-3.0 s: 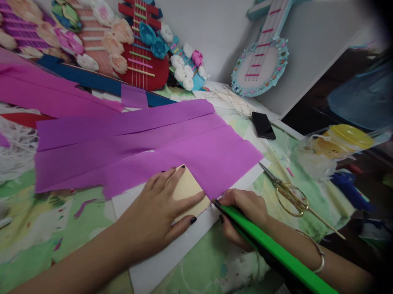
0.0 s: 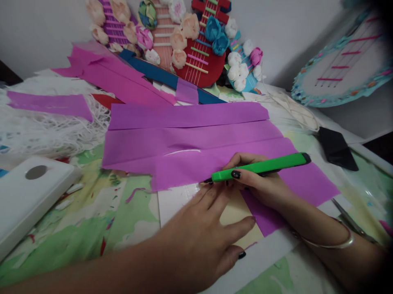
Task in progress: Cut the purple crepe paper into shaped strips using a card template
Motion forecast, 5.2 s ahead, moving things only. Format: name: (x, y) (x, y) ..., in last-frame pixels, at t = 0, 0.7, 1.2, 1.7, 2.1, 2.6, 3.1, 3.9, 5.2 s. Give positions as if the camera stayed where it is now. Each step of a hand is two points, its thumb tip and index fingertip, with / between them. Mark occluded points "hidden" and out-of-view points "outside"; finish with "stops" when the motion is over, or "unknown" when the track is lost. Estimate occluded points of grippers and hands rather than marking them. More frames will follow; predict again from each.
green utility knife: (258, 168) (258, 167) (258, 168) (257, 164) (258, 163) (259, 162) (260, 162) (262, 162) (267, 160)
right hand: (231, 172)/(227, 173) (230, 171)/(230, 175) (229, 173)/(228, 174) (232, 169)/(231, 173) (231, 169)/(232, 173) (234, 167)/(232, 171) (235, 168)/(235, 171) (237, 166)/(237, 170) (242, 163)/(243, 169)

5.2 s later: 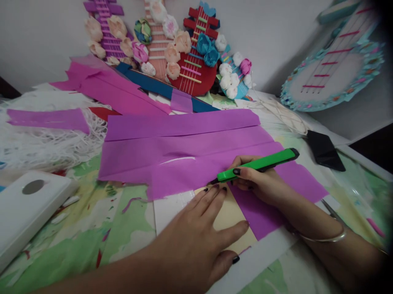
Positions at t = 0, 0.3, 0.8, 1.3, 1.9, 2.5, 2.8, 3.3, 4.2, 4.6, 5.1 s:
green utility knife: (255, 166) (254, 165) (255, 164) (256, 162) (260, 160) (263, 159) (263, 158) (266, 158) (268, 157) (268, 157) (265, 159)
right hand: (233, 170)/(235, 175) (232, 171)/(233, 173) (234, 171)/(237, 172) (237, 168)/(240, 171) (241, 167)/(244, 169) (244, 165)/(249, 168) (246, 164)/(251, 167) (247, 164)/(253, 167) (250, 163)/(255, 166) (251, 163)/(255, 166) (248, 163)/(251, 168)

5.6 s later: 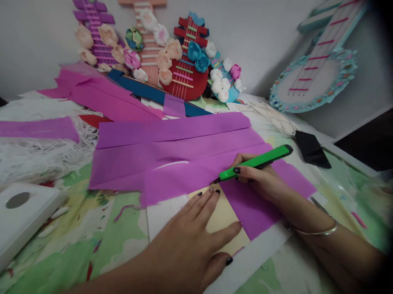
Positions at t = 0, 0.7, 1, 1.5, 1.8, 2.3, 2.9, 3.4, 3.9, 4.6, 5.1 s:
green utility knife: (254, 163) (256, 163) (256, 162) (256, 164) (257, 162) (259, 161) (259, 161) (258, 159) (260, 159) (262, 155) (261, 158)
right hand: (235, 169)/(237, 172) (236, 169)/(239, 171) (237, 169)/(238, 171) (235, 171)/(237, 172) (238, 168)/(240, 170) (239, 168)/(242, 170) (241, 167)/(245, 169) (242, 167)/(246, 169) (242, 166)/(247, 168) (248, 155)/(253, 159) (246, 156)/(250, 159)

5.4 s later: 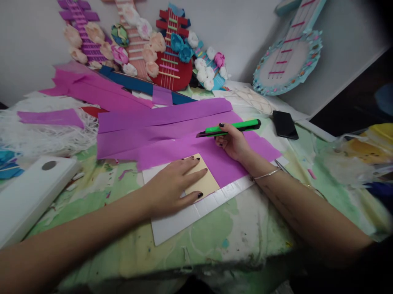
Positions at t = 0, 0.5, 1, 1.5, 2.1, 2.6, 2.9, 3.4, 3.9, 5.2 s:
green utility knife: (230, 128) (229, 127) (230, 127) (231, 127) (235, 127) (251, 124) (251, 123) (248, 126) (250, 125) (240, 138)
pale yellow card template: (199, 179) (199, 179) (196, 179) (195, 180) (142, 206) (134, 197) stops
left hand: (199, 191)/(206, 171) (197, 200)/(209, 169) (200, 216)/(214, 183) (204, 225)/(215, 185) (154, 236)/(168, 204) (203, 186)/(207, 184) (213, 181)/(211, 185) (213, 178)/(214, 179) (211, 179)/(215, 179) (214, 191)/(216, 193)
right hand: (219, 125)/(221, 129) (220, 124)/(219, 129) (222, 122)/(223, 128) (223, 122)/(222, 128) (227, 123)/(224, 123) (242, 118)/(241, 121) (240, 119)/(239, 119) (236, 122)/(235, 123) (238, 120)/(237, 121) (224, 132)/(224, 118)

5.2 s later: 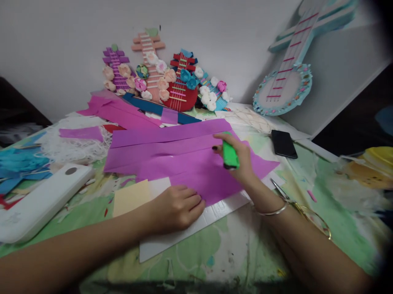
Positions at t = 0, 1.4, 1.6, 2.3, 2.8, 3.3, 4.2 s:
green utility knife: (230, 155) (208, 163) (217, 156) (217, 160) stops
small purple crepe paper piece: hidden (193, 196) (193, 196) (189, 197) (188, 184) (176, 161) (177, 158)
left hand: (202, 204)/(205, 207) (201, 229)/(203, 198) (200, 217)/(198, 185) (194, 210)/(196, 185) (183, 190)/(192, 185) (177, 156)/(180, 155) (177, 155)/(181, 153)
right hand: (216, 150)/(216, 138) (198, 168)/(201, 148) (207, 163)/(210, 145) (208, 167)/(211, 149) stops

